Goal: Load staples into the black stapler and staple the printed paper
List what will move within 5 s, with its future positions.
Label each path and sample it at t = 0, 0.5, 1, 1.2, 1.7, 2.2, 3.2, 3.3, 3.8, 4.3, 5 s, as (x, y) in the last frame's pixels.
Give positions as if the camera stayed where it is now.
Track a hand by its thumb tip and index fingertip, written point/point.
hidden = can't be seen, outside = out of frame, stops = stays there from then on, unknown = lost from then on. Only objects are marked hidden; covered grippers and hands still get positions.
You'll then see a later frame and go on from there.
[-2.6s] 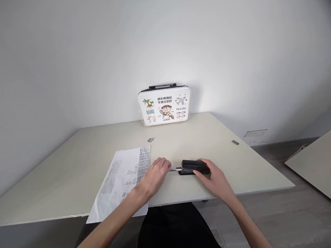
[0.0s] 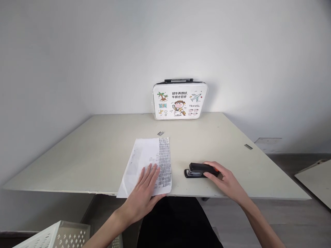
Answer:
black stapler: (202, 170) (200, 171) (201, 172) (202, 172) (198, 172) (195, 173) stops
printed paper: (148, 166) (160, 163) (163, 160) (165, 160) (168, 159) stops
left hand: (163, 194)/(161, 169) (182, 194)/(177, 164) (187, 185)/(186, 165) (191, 183)/(188, 165) (189, 184)/(186, 161) (192, 183)/(190, 161) stops
right hand: (206, 172)/(202, 166) (203, 172)/(200, 167) (203, 173)/(200, 167) (204, 173)/(201, 168) (191, 152)/(188, 156) (184, 159)/(179, 154) (185, 158)/(180, 157) (186, 156)/(181, 156) (184, 158)/(179, 157) stops

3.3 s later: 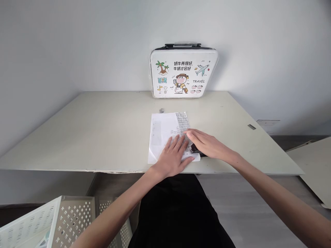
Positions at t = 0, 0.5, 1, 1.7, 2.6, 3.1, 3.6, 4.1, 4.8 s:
black stapler: (199, 150) (198, 150) (197, 151) (197, 150) (200, 149) (218, 151) (232, 151) (231, 150) (193, 142)
printed paper: (172, 137) (173, 136) (173, 137) (172, 137) (171, 137) (172, 136) (178, 137) (219, 128) (227, 129)
right hand: (190, 133)/(183, 135) (187, 136)/(181, 135) (187, 138)/(181, 136) (187, 139)/(181, 137) (198, 137)/(193, 145) (220, 149)/(220, 150) (231, 154)/(232, 150) (232, 152)/(232, 148) (193, 144)/(193, 142)

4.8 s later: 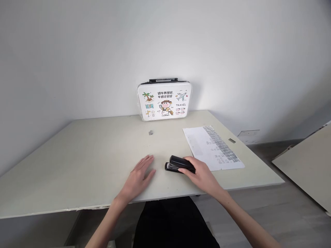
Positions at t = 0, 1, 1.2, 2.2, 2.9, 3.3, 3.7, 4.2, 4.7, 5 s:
black stapler: (180, 165) (172, 167) (171, 167) (169, 172) (145, 143) (134, 138) stops
strip of staples: hidden hidden hidden hidden hidden (128, 174) (128, 175) (214, 142) (231, 147) (231, 147)
left hand: (154, 171)/(155, 157) (142, 163)/(144, 157) (140, 161)/(142, 157) (139, 167)/(142, 159) (126, 166)/(127, 161) (123, 167)/(128, 160) (122, 168)/(130, 159) (125, 166)/(130, 160) (127, 166)/(130, 162) (127, 166)/(129, 163)
right hand: (181, 167)/(181, 164) (186, 161)/(179, 161) (175, 170)/(174, 166) (183, 177)/(170, 174) (146, 145)/(148, 142) (136, 139)/(135, 134) (129, 181)/(129, 176) (215, 144)/(215, 143) (216, 155)/(216, 153) (197, 168)/(196, 170)

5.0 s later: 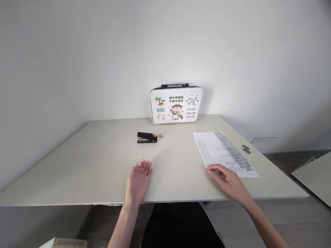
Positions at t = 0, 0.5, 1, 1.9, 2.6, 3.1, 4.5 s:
black stapler: (147, 138) (147, 138) (147, 138) (147, 138) (145, 141) (145, 141) (203, 168)
printed paper: (222, 154) (222, 154) (221, 154) (168, 185) (136, 185) (138, 184) (139, 175)
left hand: (140, 165)/(143, 162) (140, 166)/(142, 162) (141, 166)/(142, 162) (163, 177)/(159, 168) (132, 174)/(129, 166) (135, 176)/(136, 165) (169, 171)/(173, 167)
right hand: (210, 172)/(208, 174) (212, 172)/(210, 174) (222, 166)/(219, 165) (184, 214)/(179, 189) (155, 146)/(151, 138) (150, 142)/(148, 138) (215, 162)/(208, 160)

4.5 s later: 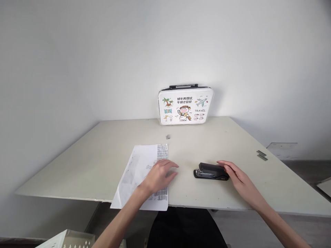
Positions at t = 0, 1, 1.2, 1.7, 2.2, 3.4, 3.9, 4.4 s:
strip of staples: (168, 136) (168, 136) (167, 136) (166, 135) hidden (187, 162) (192, 167) (192, 169)
left hand: (176, 172)/(180, 168) (169, 141)/(168, 137) (169, 139)/(166, 135) (167, 139)/(166, 135) (163, 139)/(162, 135) (186, 163)/(188, 162) (189, 168)/(189, 168) (189, 171)/(188, 169)
right hand: (226, 166)/(218, 163) (215, 174)/(214, 167) stops

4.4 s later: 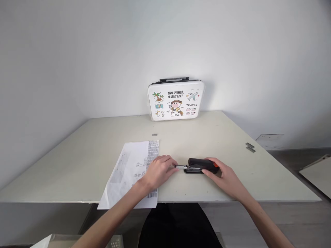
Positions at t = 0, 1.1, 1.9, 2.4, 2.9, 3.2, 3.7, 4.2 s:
black stapler: (201, 166) (201, 171) (201, 172) (202, 173) (203, 174) (201, 175) (195, 176) (195, 177)
printed paper: (134, 173) (134, 173) (154, 169) (161, 166) (166, 164) stops
left hand: (178, 169)/(178, 167) (180, 182)/(180, 167) (175, 199)/(169, 167) (185, 197)/(182, 171) (189, 187)/(187, 169) (192, 189)/(188, 168) stops
right hand: (205, 168)/(204, 162) (207, 171)/(203, 166) (206, 172)/(203, 167) (205, 174)/(203, 168) (205, 176)/(203, 169) (203, 167)/(199, 162) (186, 158)/(183, 157) (185, 159)/(182, 159)

